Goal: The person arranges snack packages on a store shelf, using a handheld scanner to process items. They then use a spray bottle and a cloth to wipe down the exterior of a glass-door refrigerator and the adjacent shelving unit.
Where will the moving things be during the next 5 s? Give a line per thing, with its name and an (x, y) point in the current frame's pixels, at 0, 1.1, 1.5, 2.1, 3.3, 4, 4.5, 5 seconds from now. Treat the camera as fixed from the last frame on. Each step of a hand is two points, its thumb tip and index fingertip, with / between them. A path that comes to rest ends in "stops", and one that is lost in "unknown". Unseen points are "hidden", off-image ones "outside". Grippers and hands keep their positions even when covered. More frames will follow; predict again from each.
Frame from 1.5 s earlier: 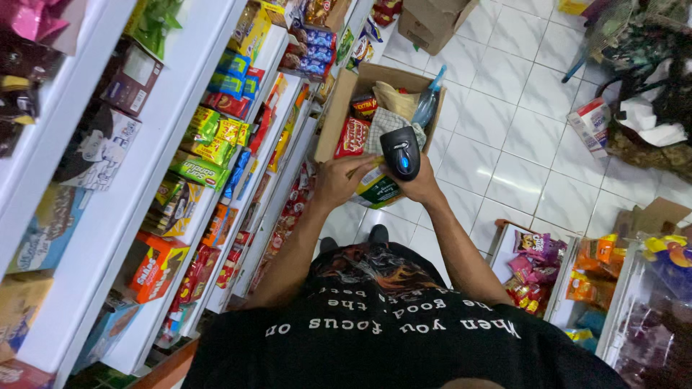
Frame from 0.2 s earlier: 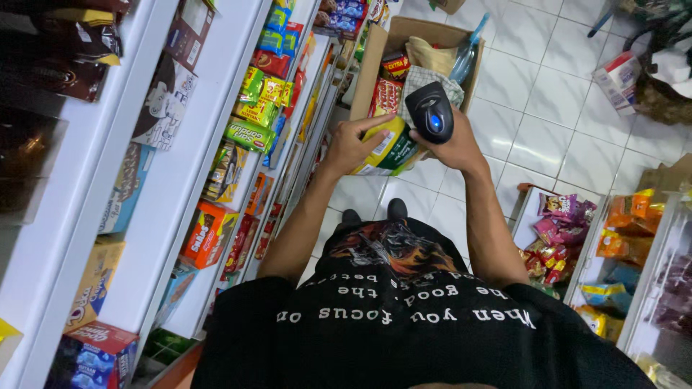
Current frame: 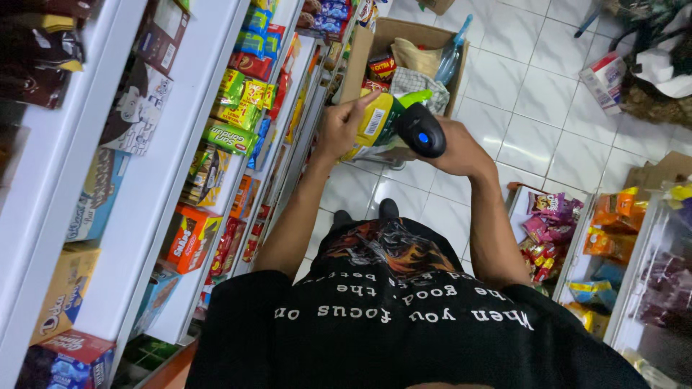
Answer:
black handheld barcode scanner: (421, 131) (441, 89) (446, 37) outside outside hidden hidden outside
green and white TicTic snack bag: (378, 125) (390, 94) (383, 40) outside hidden hidden hidden hidden
left hand: (365, 102)/(378, 92) (413, 146)/(431, 142) (352, 111)/(318, 72) (252, 93)/(213, 65) outside unknown
right hand: (413, 155)/(417, 135) (431, 92)/(427, 89) (408, 81)/(412, 41) (324, 41)/outside outside unknown

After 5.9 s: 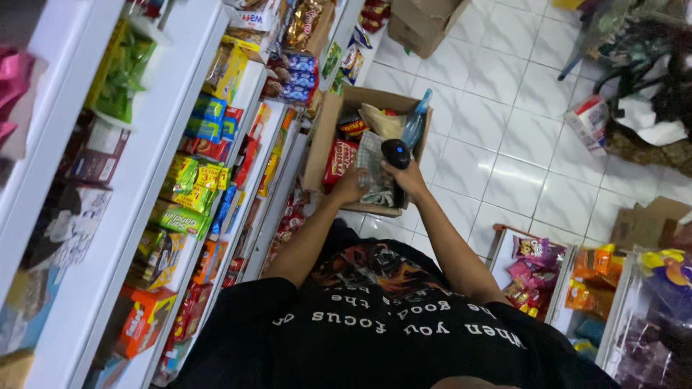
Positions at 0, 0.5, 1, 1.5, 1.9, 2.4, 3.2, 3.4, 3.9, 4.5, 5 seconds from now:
black handheld barcode scanner: (396, 155) (390, 160) (401, 156) (400, 155) (419, 164) (405, 164) (423, 177) (427, 178) (425, 159) (382, 147) (445, 132)
red French Fries snack bag: hidden hidden hidden hidden (379, 128) (379, 128) (380, 144) (377, 134) (362, 129) (391, 99) (388, 129)
checkered cloth: (374, 169) (374, 169) (374, 174) (372, 174) (389, 177) (384, 173) (393, 177) (390, 177) (377, 170) (368, 137) (407, 160)
left hand: (372, 187)/(370, 167) (358, 168)/(366, 142) (380, 148)/(382, 146) (387, 137)/(388, 139) (389, 138)/(379, 123) (365, 168)/(377, 150) (384, 148)/(383, 142) (375, 139)/(374, 135) (347, 131)/(342, 130) (370, 140)/(372, 110) (376, 157)/(383, 138)
right hand: (383, 164)/(386, 165) (377, 163)/(379, 166) (383, 159)/(387, 167) (380, 159)/(384, 163) (400, 163)/(403, 168) (387, 166)/(390, 170) (403, 176)/(411, 174) (406, 175)/(417, 170) (404, 163)/(414, 153) (371, 153)/(402, 128) (428, 134)/(442, 127)

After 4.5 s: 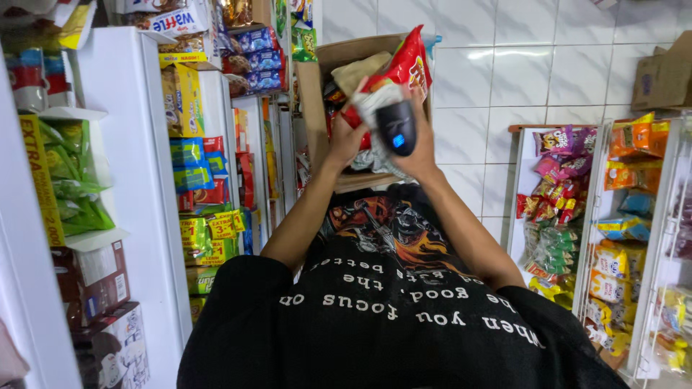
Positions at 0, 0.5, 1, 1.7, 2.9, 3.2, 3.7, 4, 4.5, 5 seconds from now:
black handheld barcode scanner: (397, 128) (469, 85) (443, 107) (459, 131) (463, 150) (493, 149) (521, 160) (483, 185) (477, 188) (476, 167)
red French Fries snack bag: (398, 76) (409, 119) (386, 143) (380, 150) (416, 160) (432, 162) (479, 171) (479, 177) (447, 179) (414, 204)
checkered cloth: (374, 119) (427, 128) (419, 134) (411, 134) (419, 135) (432, 117) stops
left hand: (378, 121)/(366, 83) (393, 141)/(393, 114) (376, 157)/(370, 130) (339, 171)/(349, 152) (375, 188)/(394, 176) (397, 180)/(403, 169) (428, 183)/(410, 166) (443, 196)/(427, 168) (437, 204)/(413, 174) (391, 218)/(375, 183)
right hand: (386, 138)/(414, 97) (449, 93)/(465, 80) (425, 118)/(436, 100) (432, 143)/(445, 135) (447, 161)/(450, 160) (473, 154)/(473, 152) (484, 176)/(491, 164) (466, 197)/(476, 184) (459, 206)/(462, 191) (448, 197)/(450, 175)

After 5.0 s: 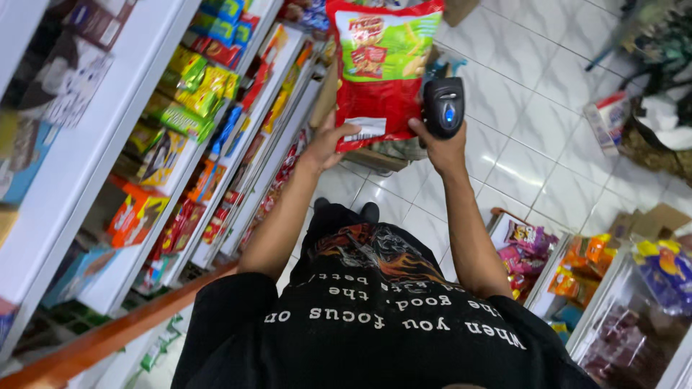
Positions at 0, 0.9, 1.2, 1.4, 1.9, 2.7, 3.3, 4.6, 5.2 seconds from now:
black handheld barcode scanner: (443, 107) (341, 145) (315, 163) (312, 168) (308, 145) (263, 27) outside hidden outside
red French Fries snack bag: (382, 71) (295, 74) (283, 83) (276, 87) (262, 69) (97, 18) outside hidden hidden
left hand: (358, 128)/(361, 99) (290, 110)/(284, 90) (273, 119)/(272, 96) (264, 122)/(266, 98) (271, 125)/(274, 113) (105, 140)/(43, 107) outside unknown
right hand: (411, 122)/(421, 108) (323, 161)/(334, 155) (302, 182)/(312, 176) (297, 187)/(308, 182) (281, 161)/(294, 142) (245, 67)/(203, 17) outside unknown

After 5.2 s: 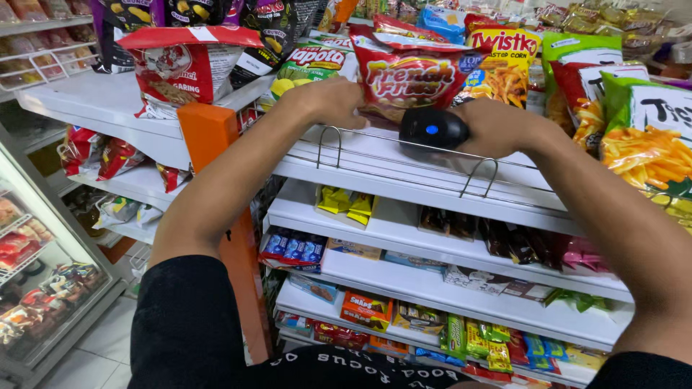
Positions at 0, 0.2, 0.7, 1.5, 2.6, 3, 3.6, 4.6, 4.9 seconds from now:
black handheld barcode scanner: (432, 129) (435, 121) (433, 105) (423, 136) (488, 237) outside outside outside outside
red French Fries snack bag: (415, 78) (428, 66) (407, 61) (395, 74) (401, 133) hidden hidden hidden hidden
left hand: (367, 123)/(357, 110) (371, 114)/(352, 109) (369, 96)/(359, 87) (359, 103)/(363, 99) (442, 222)/(451, 204) outside/(589, 375) outside outside outside
right hand: (453, 153)/(450, 134) (451, 149)/(446, 129) (434, 142)/(435, 105) (431, 166)/(439, 139) (509, 240)/(512, 220) outside outside outside outside

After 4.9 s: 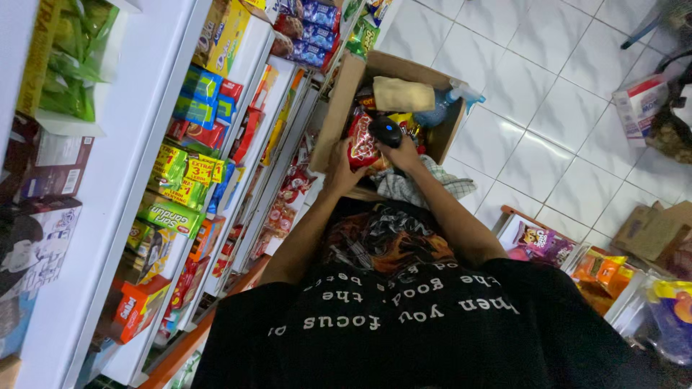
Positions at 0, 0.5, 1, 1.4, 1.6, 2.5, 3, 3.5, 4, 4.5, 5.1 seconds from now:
black handheld barcode scanner: (385, 132) (410, 123) (438, 118) (432, 128) (427, 125) (418, 136) (418, 136) hidden hidden hidden hidden
red French Fries snack bag: (363, 140) (371, 137) (367, 128) (367, 137) (364, 141) (377, 137) (375, 130) stops
checkered cloth: (424, 182) (424, 182) (424, 182) (424, 182) (424, 182) (416, 175) (411, 166) stops
blue spray bottle: (441, 108) (441, 108) (441, 108) (441, 108) (441, 108) (441, 108) (446, 105) (384, 156) (363, 167) (352, 179) (282, 263)
tan chamois cloth: (403, 95) (403, 95) (403, 95) (403, 95) (403, 95) (403, 95) (403, 95) (394, 117) (400, 124) (369, 127) (305, 163)
left hand: (364, 167)/(349, 136) (356, 149)/(348, 143) (340, 126)/(338, 118) (369, 151)/(343, 132) (367, 154)/(346, 132) (420, 179)/(415, 161) (419, 150)/(416, 118) (396, 135)/(397, 133) (363, 141)/(366, 128) (338, 153)/(341, 138) (262, 253)/(262, 244)
right hand: (373, 142)/(375, 138) (395, 136)/(394, 129) (415, 130)/(421, 122) (411, 140)/(419, 133) (410, 142)/(421, 133) (443, 133)/(452, 126) (457, 106)/(469, 101) (419, 98)/(406, 103) (402, 113)/(408, 118) (382, 112)/(366, 108) (288, 196)/(281, 179)

